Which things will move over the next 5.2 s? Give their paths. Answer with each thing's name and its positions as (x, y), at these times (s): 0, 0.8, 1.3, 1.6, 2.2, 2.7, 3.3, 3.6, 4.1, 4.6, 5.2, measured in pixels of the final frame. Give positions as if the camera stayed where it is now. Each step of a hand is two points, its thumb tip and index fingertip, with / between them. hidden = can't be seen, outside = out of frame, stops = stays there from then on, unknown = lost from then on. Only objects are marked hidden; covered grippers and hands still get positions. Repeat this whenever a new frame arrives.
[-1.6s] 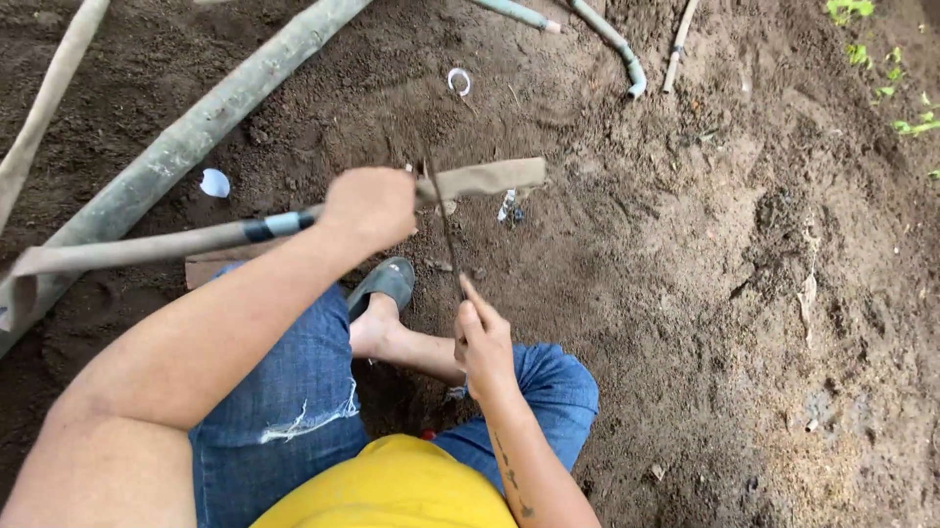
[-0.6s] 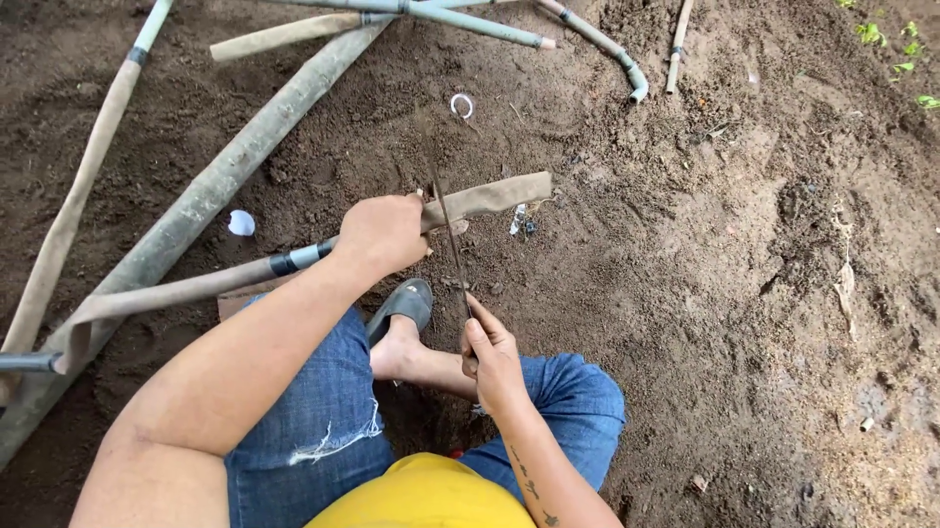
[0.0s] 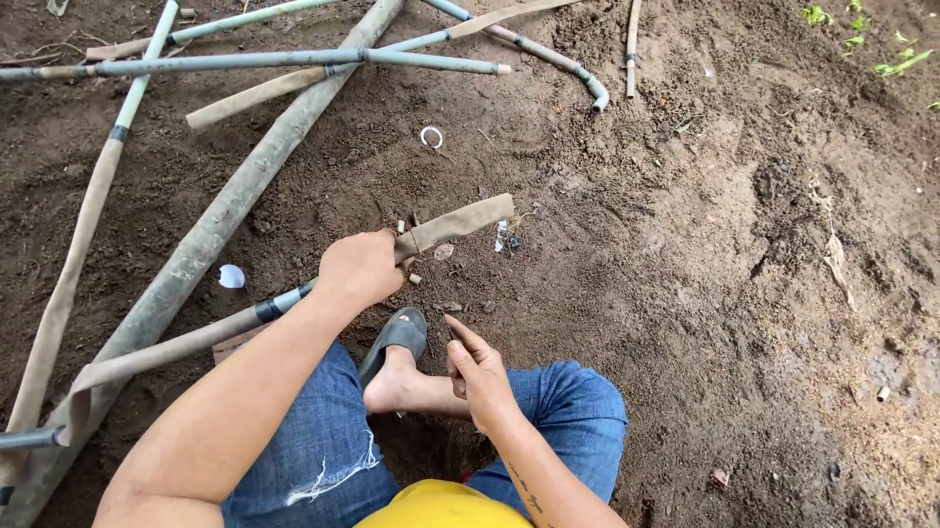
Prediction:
tan flat hose with blue pipe joints: (285, 302) (285, 299) (285, 300) (284, 298) (284, 299) (283, 299) (286, 298) (297, 301) (286, 297) (313, 298) (284, 286)
hand saw with black handle: (433, 290) (433, 288) (431, 290) (431, 289) (431, 288) (433, 291) (434, 289) (433, 285) (435, 287) (450, 276) (433, 286)
left hand: (398, 264)/(383, 255) (387, 268)/(378, 260) (385, 268)/(377, 262) (386, 267)/(377, 260) (387, 267)/(378, 260) (386, 268)/(378, 260) (389, 268)/(381, 261) (405, 261)/(389, 261) (397, 247)/(382, 253) (408, 271)/(407, 270) (383, 252)/(379, 248)
right hand: (456, 342)/(447, 317) (454, 344)/(450, 315) (449, 346)/(445, 318) (440, 353)/(445, 316) (446, 349)/(443, 318) (447, 348)/(443, 318) (449, 349)/(446, 316) (454, 339)/(452, 308) (461, 347)/(455, 318) (473, 323)/(463, 296) (464, 334)/(455, 305)

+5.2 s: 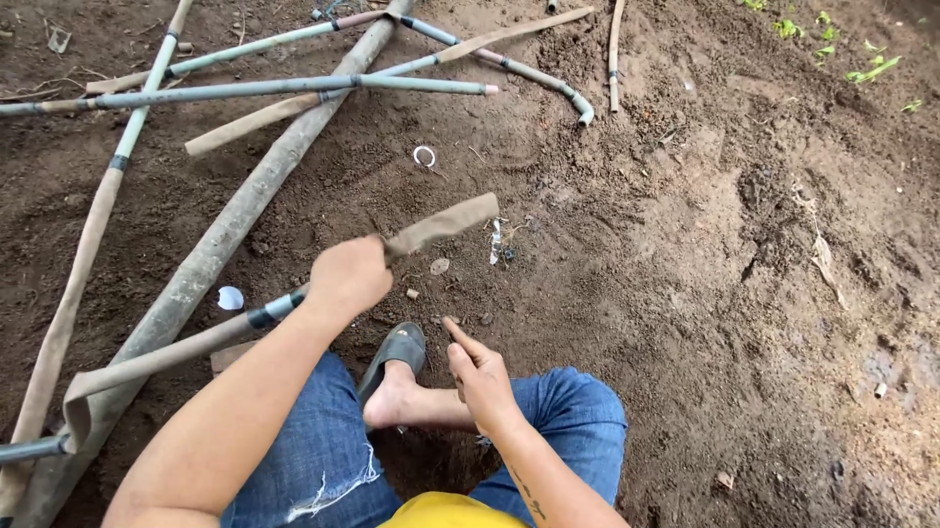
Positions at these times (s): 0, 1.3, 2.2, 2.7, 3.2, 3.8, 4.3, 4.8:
tan flat hose with blue pipe joints: (278, 308) (289, 307) (296, 312) (277, 298) (300, 321) (286, 309) (313, 316) (284, 291)
hand saw with black handle: (425, 301) (432, 297) (436, 292) (424, 295) (427, 296) (430, 295) (447, 278) (441, 284)
left hand: (373, 270)/(370, 266) (381, 266)/(383, 266) (392, 279)/(390, 281) (375, 260)/(372, 256) (397, 292)/(398, 286) (375, 275)/(379, 276) (404, 287)/(407, 290) (373, 255)/(370, 260)
right hand: (456, 347)/(446, 319) (457, 341)/(450, 315) (457, 338)/(450, 313) (458, 342)/(450, 316) (454, 334)/(446, 306) (456, 342)/(447, 317) (473, 336)/(466, 309) (475, 341)/(464, 315)

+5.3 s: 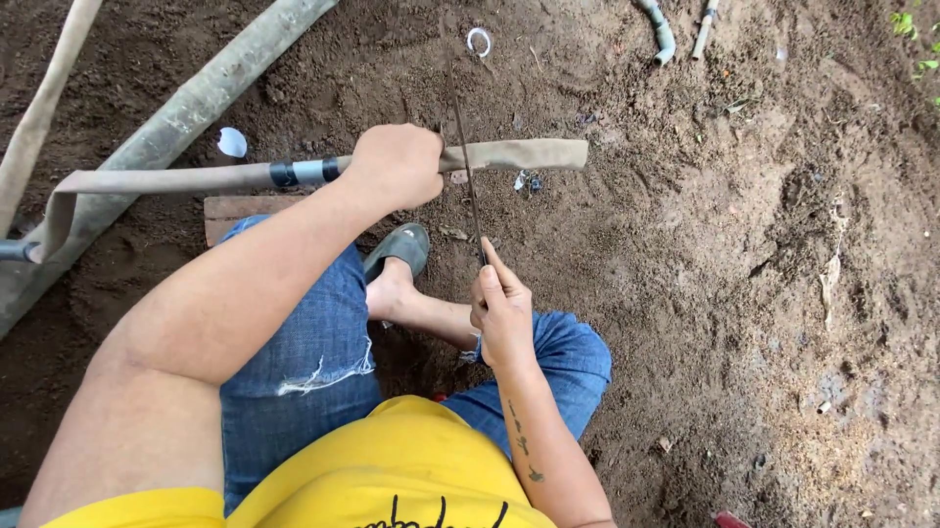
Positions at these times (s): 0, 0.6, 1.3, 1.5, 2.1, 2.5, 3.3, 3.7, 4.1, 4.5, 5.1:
tan flat hose with blue pipe joints: (307, 172) (317, 181) (316, 176) (316, 177) (317, 174) (312, 171) (315, 174) (269, 207) (271, 209) (307, 189) (305, 181)
hand saw with black handle: (473, 202) (480, 193) (476, 197) (479, 199) (478, 184) (504, 184) (499, 187) (499, 190) (493, 190) (482, 189) (474, 187)
left hand: (425, 174)/(413, 176) (434, 175)/(431, 163) (433, 178)/(426, 176) (433, 180)/(429, 178) (441, 176)/(432, 179) (442, 163)/(432, 152) (441, 180)/(434, 179) (454, 182)/(445, 200) (453, 186)/(443, 202) (451, 172)/(429, 175) (426, 149)/(420, 147)
right hand: (490, 268)/(486, 239) (491, 272)/(486, 245) (496, 271)/(483, 244) (504, 267)/(478, 244) (501, 280)/(490, 243) (510, 279)/(502, 239) (495, 280)/(487, 246) (496, 280)/(489, 249) (497, 281)/(489, 249) (494, 279)/(486, 246) (486, 280)/(480, 246)

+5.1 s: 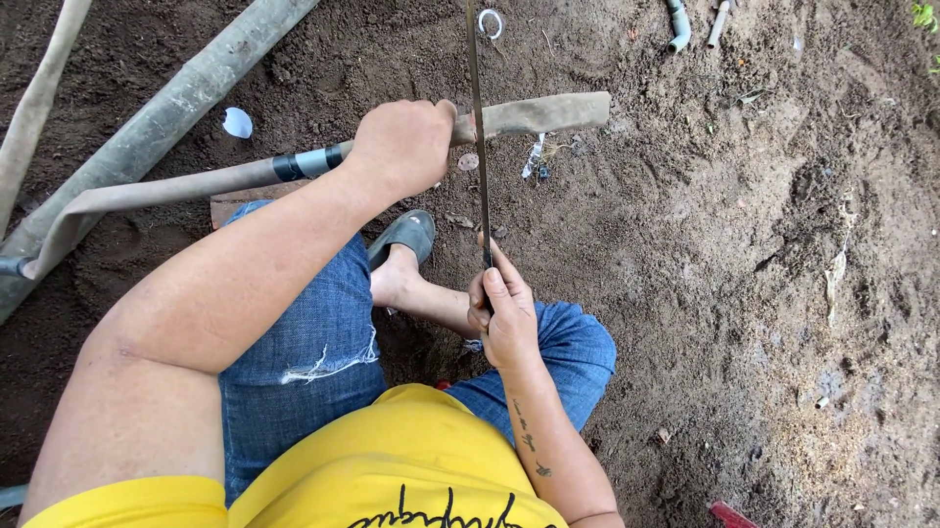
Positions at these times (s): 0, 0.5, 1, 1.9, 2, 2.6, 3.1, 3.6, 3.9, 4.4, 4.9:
tan flat hose with blue pipe joints: (310, 163) (296, 156) (328, 173) (308, 160) (316, 174) (299, 151) (288, 137) (267, 128) (299, 124) (312, 123) (267, 126)
hand saw with black handle: (483, 173) (472, 184) (487, 157) (462, 187) (464, 188) (456, 186) (454, 189) (453, 199) (461, 186) (474, 150) (423, 204)
left hand: (435, 133)/(429, 130) (418, 126)/(411, 125) (441, 161)/(445, 160) (416, 144)/(418, 150) (429, 168)/(432, 171) (413, 141)/(415, 140) (412, 131)/(407, 125) (384, 105)/(385, 100) (423, 116)/(418, 105) (437, 120)/(433, 106) (411, 128)/(389, 110)
right hand: (493, 270)/(488, 234) (485, 279)/(487, 247) (495, 242)/(498, 208) (474, 244)/(475, 212) (478, 238)/(479, 206) (470, 251)/(468, 218) (464, 254)/(460, 223) (450, 261)/(457, 231) (460, 259)/(466, 226) (461, 256)/(458, 228) (430, 270)/(431, 235)

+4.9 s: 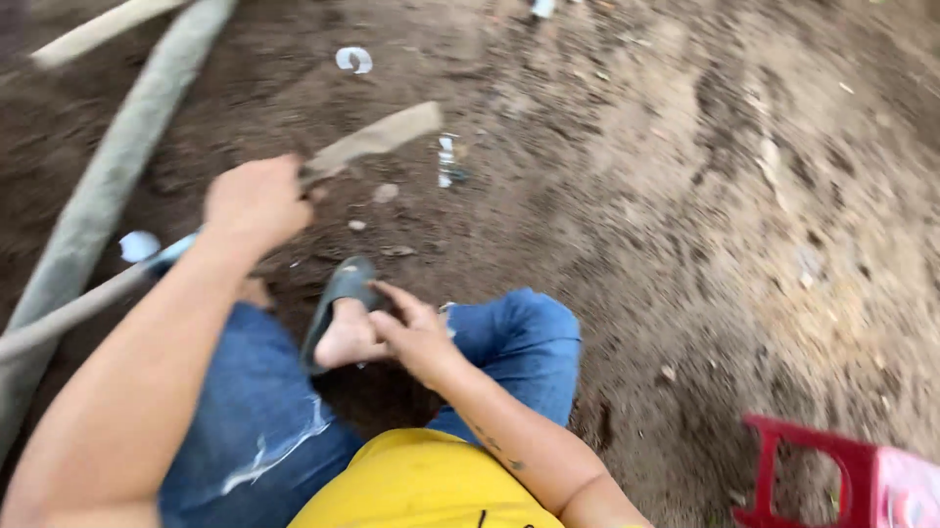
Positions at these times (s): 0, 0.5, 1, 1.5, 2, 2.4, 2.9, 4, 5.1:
tan flat hose with blue pipe joints: (173, 252) (312, 178) (150, 302) (162, 294) (188, 269) (174, 259) (188, 264) (244, 275) (212, 279)
hand saw with black handle: (350, 264) (354, 224) (399, 263) (385, 235) (377, 228) (359, 249) (355, 236) (385, 230) (372, 240)
left hand: (312, 200)/(287, 192) (316, 196)/(311, 183) (325, 208)/(308, 185) (330, 216)/(325, 190) (317, 223)/(314, 209) (313, 207)/(301, 188) (310, 217)/(313, 214) (356, 246)/(349, 245) (327, 235)/(329, 237)
right hand: (379, 322)/(371, 288) (393, 304)/(376, 282) (415, 316)/(417, 281) (419, 302)/(400, 281) (418, 304)/(395, 288) (406, 299)/(385, 281) (396, 303)/(383, 273) (408, 282)/(400, 254) (402, 288)/(391, 262)

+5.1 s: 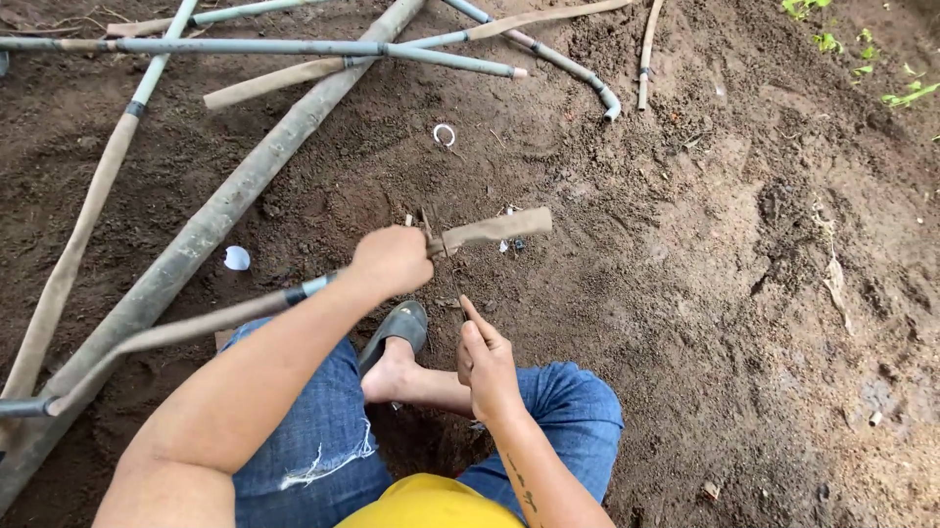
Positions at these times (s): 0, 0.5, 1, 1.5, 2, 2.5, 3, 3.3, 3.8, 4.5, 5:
tan flat hose with blue pipe joints: (313, 286) (298, 270) (289, 265) (316, 279) (288, 263) (291, 277) (304, 270) (314, 280) (318, 280) (325, 280) (287, 307)
hand saw with black handle: (451, 276) (448, 280) (450, 280) (457, 272) (451, 282) (444, 289) (453, 275) (464, 283) (470, 265) (471, 260) (478, 275)
left hand: (414, 265)/(413, 268) (401, 246)/(399, 252) (388, 235)/(385, 243) (416, 246)/(408, 255) (384, 226)/(383, 230) (389, 250)/(386, 253) (404, 238)/(401, 244) (413, 251)/(410, 259) (416, 241)/(417, 232) (445, 251)/(443, 224) (458, 256)/(464, 230)
right hand: (470, 324)/(463, 299) (472, 335)/(462, 309) (473, 339)/(465, 313) (478, 328)/(472, 301) (477, 336)/(469, 311) (470, 344)/(464, 318) (476, 328)/(469, 301) (483, 328)/(476, 302) (500, 338)/(489, 311) (492, 343)/(464, 331) (484, 351)/(440, 346)

